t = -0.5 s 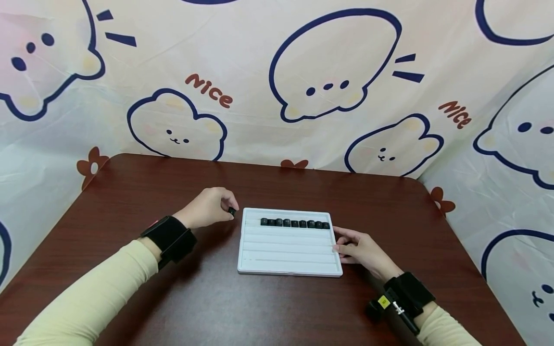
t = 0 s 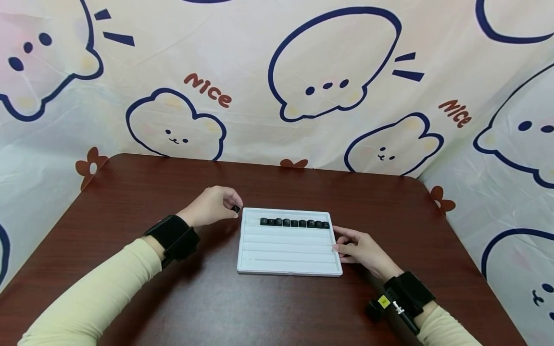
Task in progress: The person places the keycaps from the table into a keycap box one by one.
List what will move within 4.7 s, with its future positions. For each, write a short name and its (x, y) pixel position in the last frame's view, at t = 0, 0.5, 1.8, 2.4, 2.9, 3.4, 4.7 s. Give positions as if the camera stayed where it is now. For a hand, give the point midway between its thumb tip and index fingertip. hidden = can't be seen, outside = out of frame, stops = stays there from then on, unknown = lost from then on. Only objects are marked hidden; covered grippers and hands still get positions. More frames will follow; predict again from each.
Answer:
black keycap: (236, 209) (242, 210) (250, 209) (252, 216) (255, 219) stops
left hand: (248, 211) (255, 212) (264, 212) (266, 219) (267, 223) (268, 224) (265, 209)

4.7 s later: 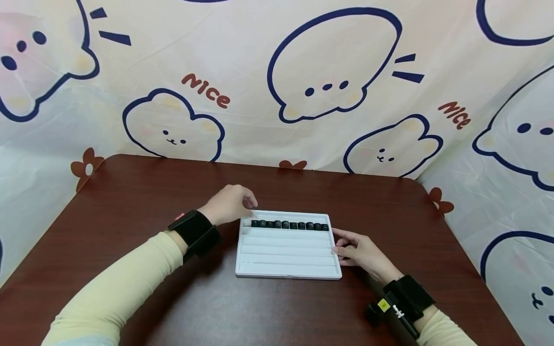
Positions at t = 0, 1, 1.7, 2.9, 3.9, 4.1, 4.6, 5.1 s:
black keycap: hidden (223, 211) (223, 210) (219, 211) (231, 212) (235, 213) (242, 218) (246, 221)
left hand: (264, 211) (232, 211) (234, 212) (231, 213) (242, 213) (245, 215) (254, 219) (258, 223)

